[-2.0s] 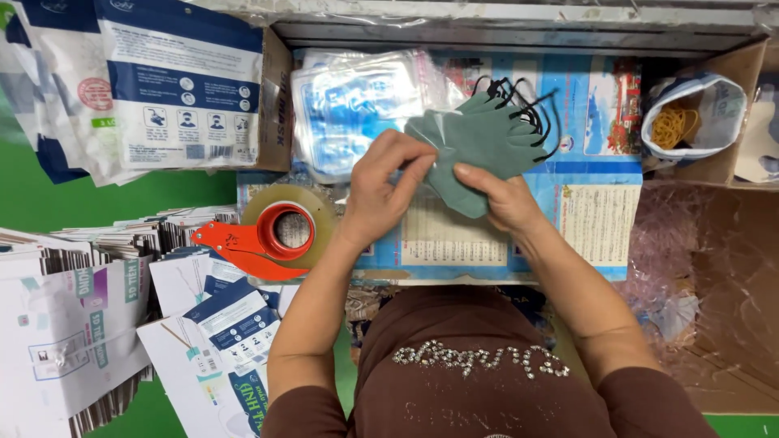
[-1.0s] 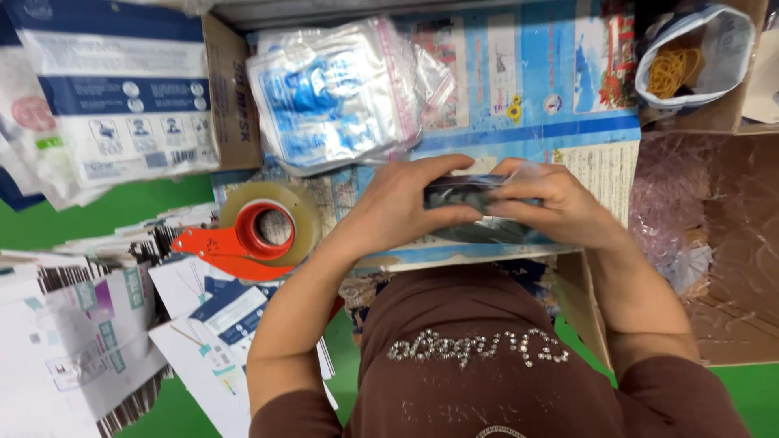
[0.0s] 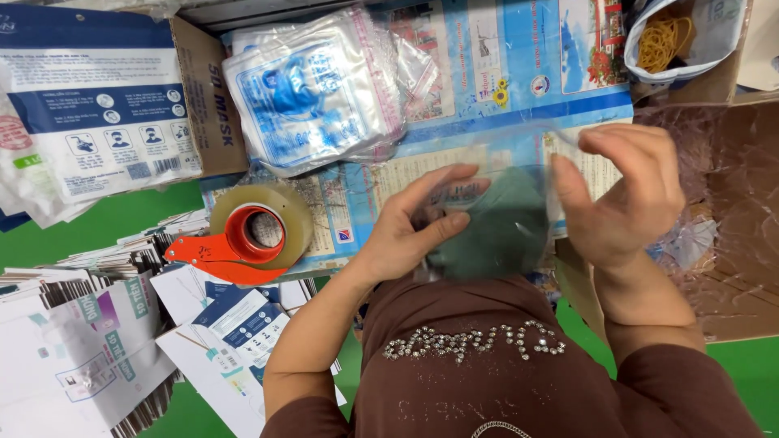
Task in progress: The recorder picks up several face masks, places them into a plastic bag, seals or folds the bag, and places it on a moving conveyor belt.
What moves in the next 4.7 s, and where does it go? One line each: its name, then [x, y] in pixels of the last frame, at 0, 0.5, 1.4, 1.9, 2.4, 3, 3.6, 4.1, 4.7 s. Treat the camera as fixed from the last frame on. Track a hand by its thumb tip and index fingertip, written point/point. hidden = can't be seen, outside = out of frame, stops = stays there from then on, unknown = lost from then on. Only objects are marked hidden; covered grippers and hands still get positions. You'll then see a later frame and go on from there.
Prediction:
stack of green face masks: [489, 229] [490, 255] [504, 235] [503, 281] [500, 255] outside outside outside hidden
clear plastic bag: [493, 209] [487, 240] [503, 220] [502, 278] [500, 252] outside outside outside hidden
left hand: [463, 220]/[470, 183] [471, 233]/[461, 155] [479, 196]/[496, 173] [427, 243]/[441, 243] [450, 244]/[435, 240] [240, 5]/outside [479, 181]/[483, 173] [475, 189]/[472, 162] [460, 205]/[449, 128]
right hand: [552, 154]/[585, 132] [476, 170]/[476, 146] [609, 204]/[613, 192] [545, 233]/[542, 231] [544, 222]/[553, 200] [610, 243]/[610, 231] outside unknown

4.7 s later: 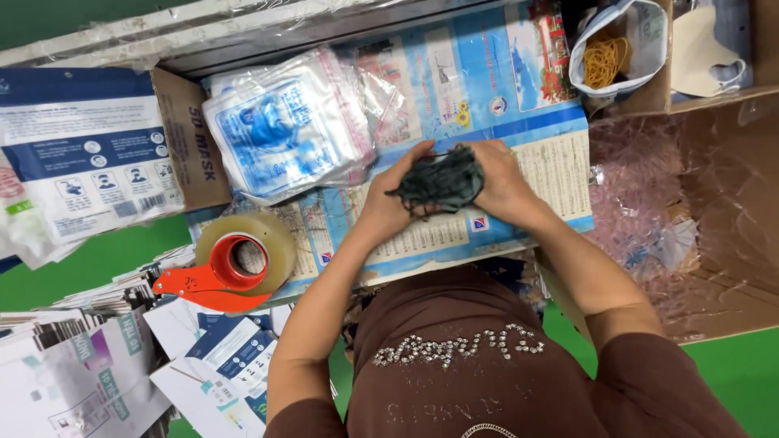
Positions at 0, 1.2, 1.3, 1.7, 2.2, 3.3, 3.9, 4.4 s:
stack of green face masks: [438, 180] [453, 182] [455, 184] [453, 208] [464, 230] [383, 92] [424, 159] [429, 205]
clear plastic bag: hidden hidden hidden hidden hidden [283, 121] [361, 196] [423, 206]
left hand: [444, 213]/[427, 141] [416, 222]/[431, 192] [431, 227]/[436, 196] [444, 206]/[444, 173] [446, 227]/[460, 200] [308, 106]/[304, 102] [356, 200]/[324, 160] [431, 241]/[420, 191]
right hand: [453, 196]/[455, 154] [467, 228]/[465, 189] [464, 222]/[469, 182] [462, 187]/[460, 164] [465, 209]/[463, 180] [368, 122]/[371, 94] [402, 195]/[402, 168] [426, 238]/[420, 212]

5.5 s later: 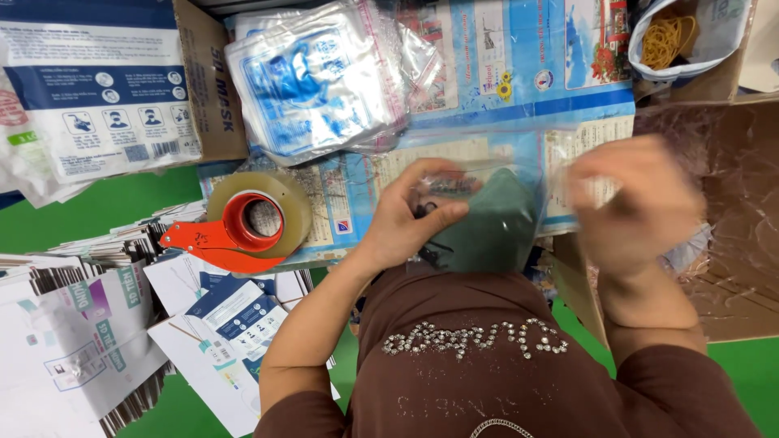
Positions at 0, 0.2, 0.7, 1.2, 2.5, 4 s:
stack of green face masks: [484, 225] [489, 246] [472, 221] [485, 227] [490, 231] outside
clear plastic bag: [481, 207] [486, 228] [470, 205] [483, 220] [490, 231] outside
left hand: [462, 210]/[452, 177] [473, 225]/[470, 155] [452, 205]/[444, 144] [472, 190]/[486, 169] [427, 218]/[415, 210] [476, 163]/[481, 154]
right hand: [588, 141]/[592, 142] [491, 171]/[493, 154] [559, 138]/[571, 129] [640, 230]/[633, 231] [545, 165]/[556, 138] unknown

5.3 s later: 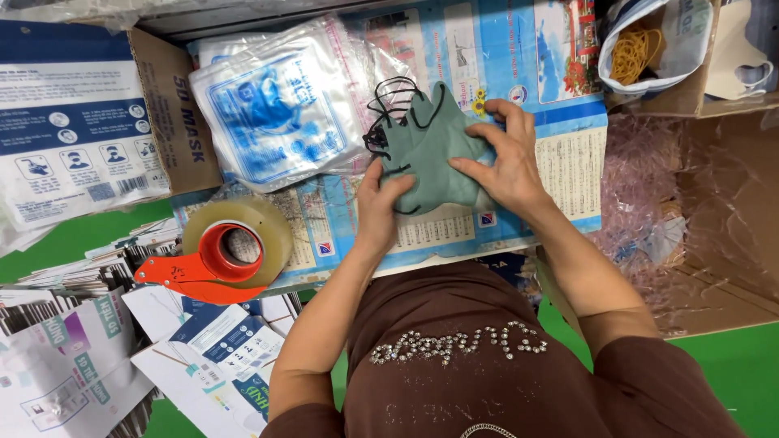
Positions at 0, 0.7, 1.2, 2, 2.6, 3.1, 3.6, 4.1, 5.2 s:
stack of green face masks: [432, 152] [436, 161] [434, 165] [718, 217] [449, 199] [474, 213] [466, 229] [382, 50] [447, 224]
clear plastic bag: hidden hidden hidden hidden hidden hidden hidden [270, 93] [437, 225]
left hand: [407, 176]/[406, 155] [409, 163]/[409, 159] [423, 179]/[417, 165] [355, 166]/[434, 183] [435, 199]/[443, 156] [450, 221]/[465, 187] [447, 221]/[456, 196] [312, 81]/[298, 73] [424, 249]/[419, 220]
right hand: [455, 165]/[470, 134] [584, 161]/[594, 180] [450, 215]/[462, 190] [505, 188]/[495, 157] [464, 197]/[466, 150] [470, 191]/[469, 164] [464, 206]/[452, 165] [367, 94]/[374, 49] [434, 246]/[424, 222]

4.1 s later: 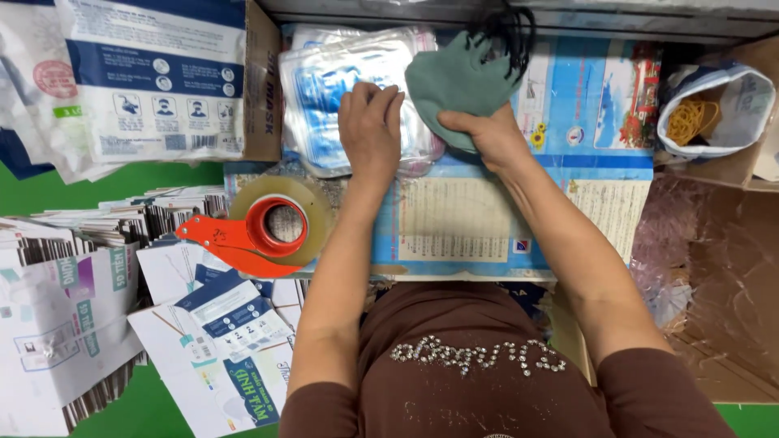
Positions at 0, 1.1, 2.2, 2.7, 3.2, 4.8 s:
stack of green face masks: [465, 83] [513, 266] [546, 266] [549, 284] [603, 268] [422, 15]
clear plastic bag: [359, 97] [503, 265] [538, 245] [547, 273] [600, 253] [425, 1]
left hand: [399, 95]/[390, 85] [484, 266]/[484, 239] [476, 234]/[470, 211] [484, 238]/[492, 184] [490, 241]/[504, 204] [315, 114]/[277, 88]
right hand: [442, 118]/[456, 80] [474, 269]/[468, 245] [609, 216]/[606, 215] [507, 201]/[508, 180] [766, 293]/[766, 307] [655, 74]/[709, 30]

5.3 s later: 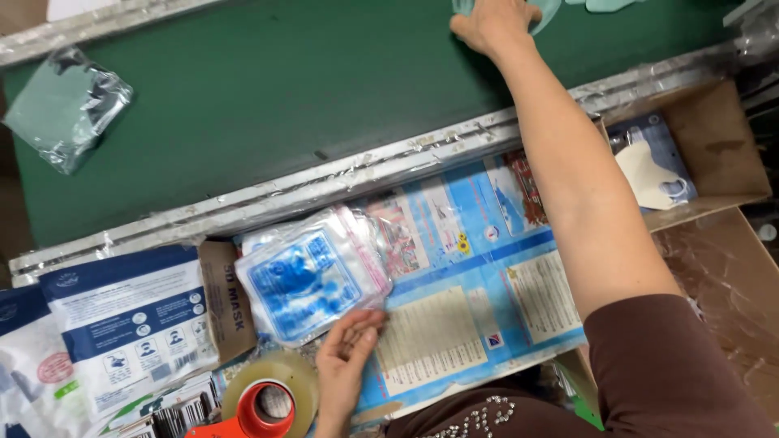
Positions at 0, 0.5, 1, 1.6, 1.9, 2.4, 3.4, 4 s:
stack of green face masks: [505, 12] [430, 302] [582, 304] [460, 357] [472, 378] [457, 314] [420, 298] [449, 379]
clear plastic bag: hidden hidden hidden hidden hidden hidden [381, 338] [454, 376]
left hand: [371, 334]/[367, 312] [428, 315]/[420, 296] [356, 345]/[415, 320] [454, 368]/[447, 333] [452, 381]/[460, 347] [389, 329]/[387, 319] [378, 351]/[376, 342] [452, 398]/[447, 361]
right hand: [462, 22]/outside [457, 323]/[436, 276] [508, 378]/[482, 329] [463, 361]/[457, 318] [463, 359]/[455, 327] [454, 328]/[438, 307] [409, 334]/[405, 314] [457, 401]/[443, 377]

